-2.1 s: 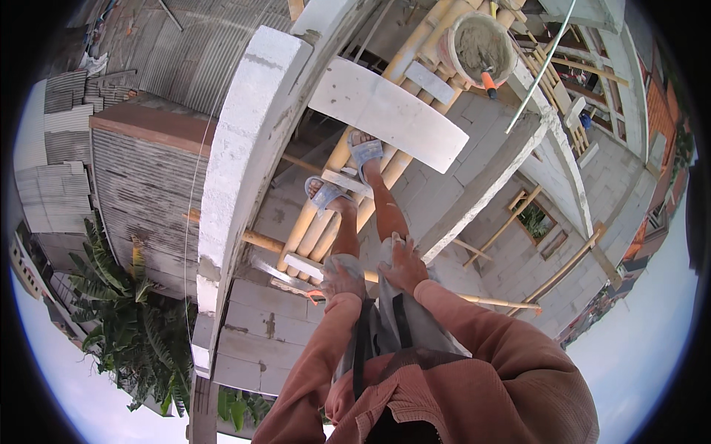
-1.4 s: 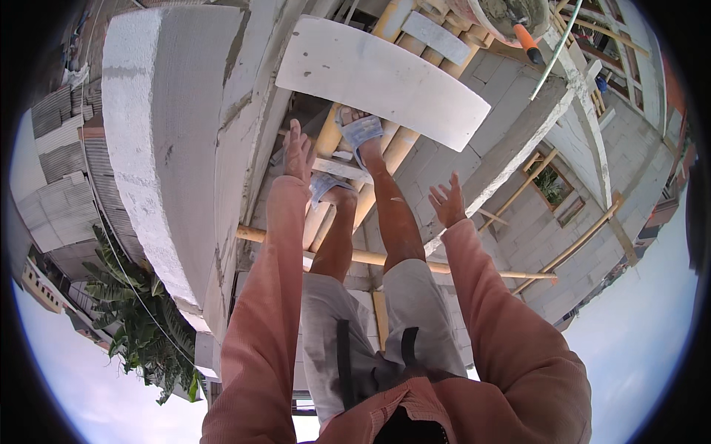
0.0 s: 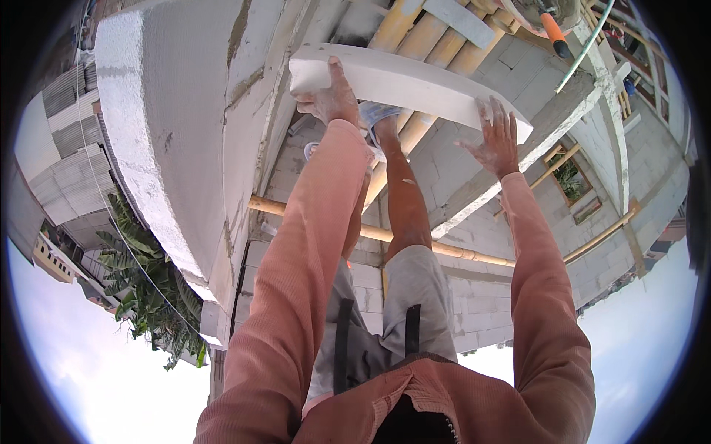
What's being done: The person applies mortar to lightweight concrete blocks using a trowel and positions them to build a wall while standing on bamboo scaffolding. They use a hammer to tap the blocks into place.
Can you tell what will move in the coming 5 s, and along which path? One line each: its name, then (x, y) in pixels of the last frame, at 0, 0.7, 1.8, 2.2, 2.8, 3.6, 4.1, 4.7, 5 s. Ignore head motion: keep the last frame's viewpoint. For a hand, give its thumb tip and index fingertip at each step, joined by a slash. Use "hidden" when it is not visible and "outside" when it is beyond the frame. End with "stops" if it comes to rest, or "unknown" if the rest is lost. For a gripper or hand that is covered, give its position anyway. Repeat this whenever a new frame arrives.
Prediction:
white lightweight concrete block: (413, 87) (421, 120) (222, 350) (203, 328) (201, 322) (194, 322) (198, 318) (194, 316) (192, 316)
left hand: (337, 66)/(291, 92) (374, 136)/(390, 106) (244, 358)/(209, 353) (223, 337)/(191, 339) (227, 335)/(194, 331) (223, 336)/(191, 330) (228, 332)/(194, 329) stops
right hand: (465, 127)/(490, 94) (501, 147)/(487, 111) (231, 386)/(185, 372) (202, 358)/(167, 353) (205, 343)/(168, 337) (200, 338)/(163, 338) (192, 340)/(123, 311) (190, 333)/(135, 307) (187, 334)/(119, 305)

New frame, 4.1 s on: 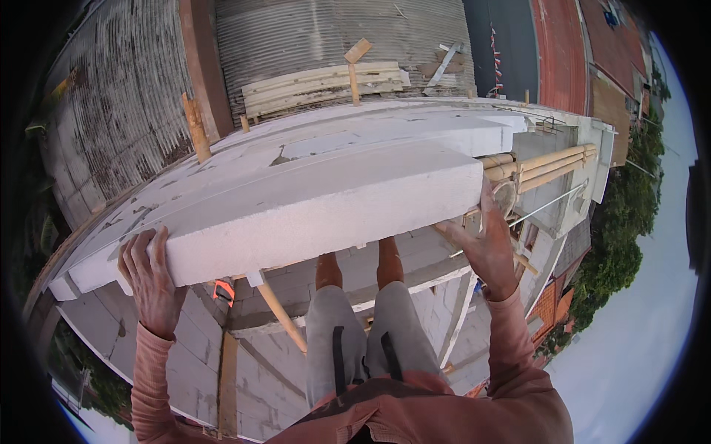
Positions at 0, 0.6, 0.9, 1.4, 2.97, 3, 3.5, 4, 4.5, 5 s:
white lightweight concrete block: (306, 216) (326, 209) (325, 207) (315, 209) (339, 190) (340, 190) (347, 184) (342, 188) (305, 193) (381, 288)
left hand: (179, 276)/(161, 228) (174, 273)/(154, 230) (177, 272)/(153, 228) (175, 276)/(156, 230) (175, 257)/(144, 216) (176, 258)/(144, 216) (207, 256)/(183, 196) (204, 259)/(182, 187) (195, 246)/(181, 194) (264, 344)/(274, 296)
right hand: (449, 222)/(483, 168) (454, 217)/(478, 176) (451, 216)/(480, 162) (458, 208)/(462, 154) (437, 203)/(464, 146) (437, 202)/(466, 147) (440, 193)/(465, 147) (439, 186)/(446, 151) (398, 187)/(392, 171) (450, 292)/(455, 270)

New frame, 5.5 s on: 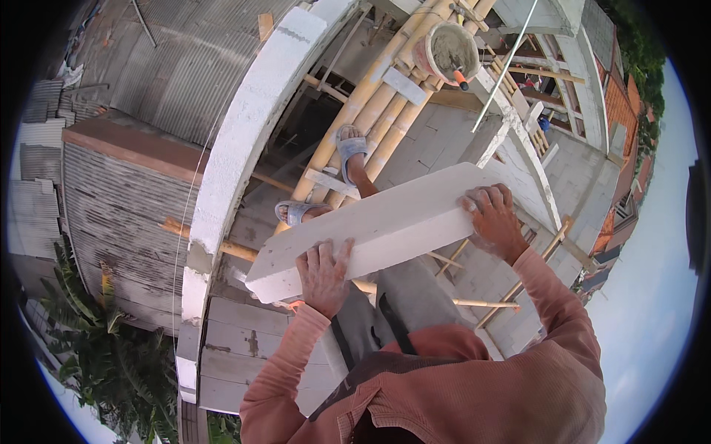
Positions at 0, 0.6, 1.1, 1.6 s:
white lightweight concrete block: (375, 231) (405, 162) (388, 128) (386, 126)
left hand: (344, 271)/(347, 240) (395, 158)/(414, 147) (385, 118)/(402, 119) (406, 127)/(361, 122)
right hand: (471, 228)/(463, 200) (472, 213)/(482, 188) (421, 193)/(435, 176) (409, 197)/(423, 181)

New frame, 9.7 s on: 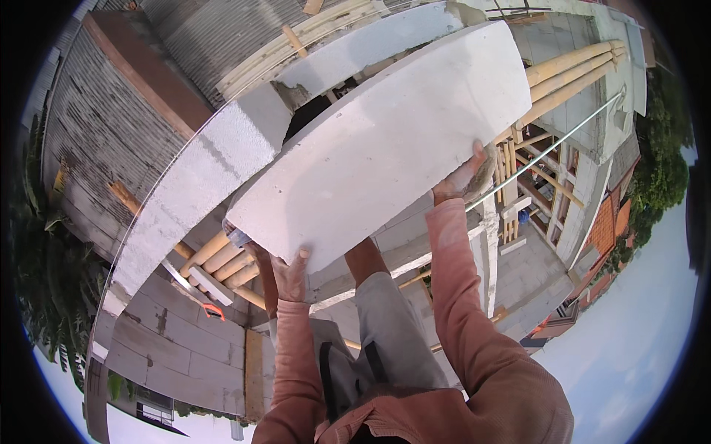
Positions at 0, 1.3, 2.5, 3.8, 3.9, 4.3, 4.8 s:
white lightweight concrete block: (380, 144) (389, 129) (391, 128) (357, 245) (330, 267) (278, 301) (323, 249)
left hand: (305, 248)/(276, 229) (264, 214)/(273, 203) (269, 214)/(281, 200) (243, 327)/(253, 306) (225, 336)/(237, 317) (188, 318)/(199, 303) (247, 227)/(243, 216)
right hand: (477, 142)/(459, 123) (497, 135)/(459, 115) (309, 123)/(323, 125) (463, 229)/(457, 208) (435, 254)/(432, 230) (370, 303)/(370, 284) (386, 279)/(378, 268)

